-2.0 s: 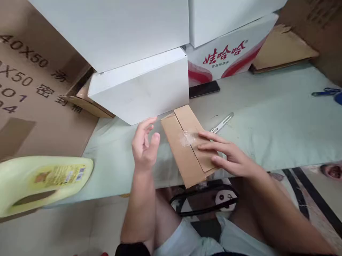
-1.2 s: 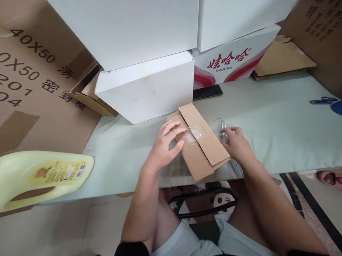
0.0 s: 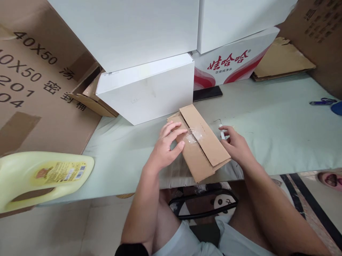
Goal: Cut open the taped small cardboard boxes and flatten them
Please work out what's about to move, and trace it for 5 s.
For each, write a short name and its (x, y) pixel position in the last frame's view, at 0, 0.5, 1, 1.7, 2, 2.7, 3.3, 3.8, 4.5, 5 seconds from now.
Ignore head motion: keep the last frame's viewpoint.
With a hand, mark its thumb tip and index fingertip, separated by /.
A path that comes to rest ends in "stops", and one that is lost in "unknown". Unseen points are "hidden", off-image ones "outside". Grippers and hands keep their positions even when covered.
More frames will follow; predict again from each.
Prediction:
small taped brown cardboard box: (198, 144) (198, 143) (198, 144) (199, 144) (199, 144) (199, 144) (198, 143) (199, 144) (209, 146) (211, 148)
white utility knife: (222, 132) (220, 134) (217, 134) (216, 133) (215, 132) (214, 132) (217, 133) (220, 134) (285, 161) (253, 160)
right hand: (221, 141)/(218, 130) (218, 141)/(214, 132) (214, 144)/(211, 134) (211, 145)/(209, 134) (211, 145)/(209, 134) (211, 145)/(208, 135) (211, 145)/(207, 136) (222, 143)/(214, 132) (241, 145)/(243, 137) (220, 150)/(225, 151)

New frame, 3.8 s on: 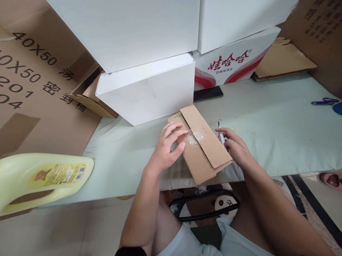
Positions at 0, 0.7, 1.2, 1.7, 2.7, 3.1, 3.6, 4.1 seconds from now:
small taped brown cardboard box: (200, 145) (211, 147) (212, 149) (213, 149) (210, 151) (206, 152) (208, 152) (185, 132)
white utility knife: (221, 135) (290, 163) (257, 162) (252, 165) (236, 157) (253, 167) (239, 134) (234, 130)
left hand: (183, 142)/(187, 134) (197, 146)/(199, 136) (202, 149)/(202, 138) (202, 148)/(203, 139) (203, 151)/(204, 141) (199, 152)/(203, 142) (201, 151)/(203, 146) (157, 134)/(154, 130)
right hand: (223, 143)/(215, 132) (244, 147)/(246, 138) (222, 151)/(227, 152) (220, 146)/(219, 146) (214, 146)/(221, 151) (226, 155)/(233, 165) (236, 131)/(238, 126) (213, 142)/(207, 144)

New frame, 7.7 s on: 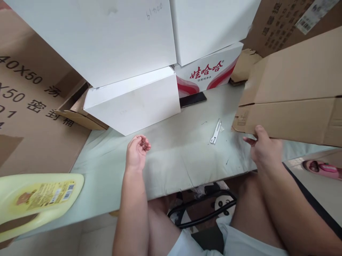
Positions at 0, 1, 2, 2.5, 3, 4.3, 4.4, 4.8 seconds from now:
small taped brown cardboard box: (297, 96) (262, 72) stops
white utility knife: (216, 132) (216, 132) (216, 132) (216, 132) (216, 132) (219, 127) (220, 128) (208, 127)
narrow open cardboard box with notched flaps: (80, 110) (80, 110) (69, 137) (170, 159) (174, 139) (167, 146) (168, 146) (171, 148)
left hand: (142, 137)/(142, 139) (142, 138)/(138, 145) (3, 200)/(20, 214) (116, 148)/(118, 143) (141, 142)/(135, 130) (136, 136)/(129, 125) (136, 136)/(130, 125) (140, 135)/(133, 125)
right hand: (256, 125)/(263, 122) (221, 103)/(222, 103) (83, 146)/(79, 147) (199, 163)/(206, 171) (203, 154)/(209, 161) (211, 130)/(218, 122) (213, 131)/(220, 122) (208, 132)/(201, 123)

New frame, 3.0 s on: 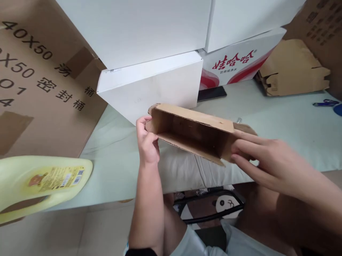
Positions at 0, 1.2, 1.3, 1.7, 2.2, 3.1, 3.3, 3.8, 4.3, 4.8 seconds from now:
white utility knife: (239, 121) (238, 127) (238, 127) (226, 126) (250, 126) (256, 142) (254, 139) (249, 139) stops
narrow open cardboard box with notched flaps: (195, 135) (184, 142) (185, 142) (188, 144) (208, 156) (210, 160) stops
left hand: (157, 135)/(152, 120) (152, 128)/(145, 114) (153, 127)/(145, 114) (157, 127)/(149, 115) (176, 128)/(169, 117) (179, 131)/(173, 118) stops
right hand: (233, 156)/(239, 165) (229, 129)/(237, 121) (231, 131)/(239, 121) (227, 131)/(219, 120) (239, 117)/(242, 124) (252, 138)/(236, 138) (250, 134)/(235, 136) (240, 133)/(231, 136) (237, 133)/(231, 136) (238, 139)/(235, 134)

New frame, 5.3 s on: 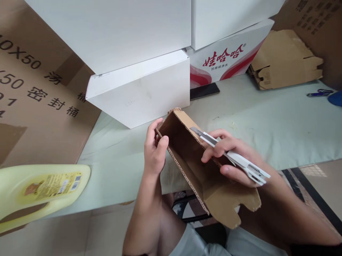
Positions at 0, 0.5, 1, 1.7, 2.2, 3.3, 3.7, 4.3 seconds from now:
white utility knife: (232, 156) (238, 148) (242, 147) (251, 140) (252, 139) (249, 141) (245, 142) (244, 142)
left hand: (167, 134)/(163, 120) (167, 134)/(164, 120) (167, 135)/(164, 120) (161, 138)/(160, 123) (158, 141)/(159, 130) (161, 139)/(166, 127) stops
right hand: (213, 172)/(214, 163) (219, 161)/(223, 154) (221, 156)/(225, 150) (231, 149)/(235, 141) (235, 151)/(239, 140) (230, 150)/(234, 141) (227, 150)/(231, 142) (227, 151)/(231, 145)

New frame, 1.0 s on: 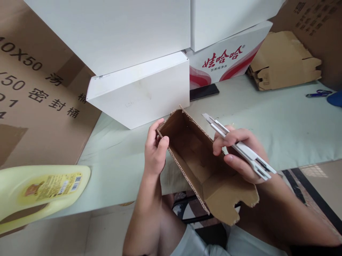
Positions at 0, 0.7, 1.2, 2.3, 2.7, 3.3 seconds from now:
white utility knife: (240, 147) (249, 141) (250, 140) (247, 141) (244, 142) (242, 143)
left hand: (167, 135)/(164, 121) (161, 138)/(160, 124) (157, 142)/(159, 131) (160, 139)/(166, 128) stops
right hand: (220, 157)/(224, 151) (230, 150)/(234, 142) (234, 152)/(238, 140) (229, 150)/(232, 141) (226, 151)/(230, 143) (226, 152)/(230, 146)

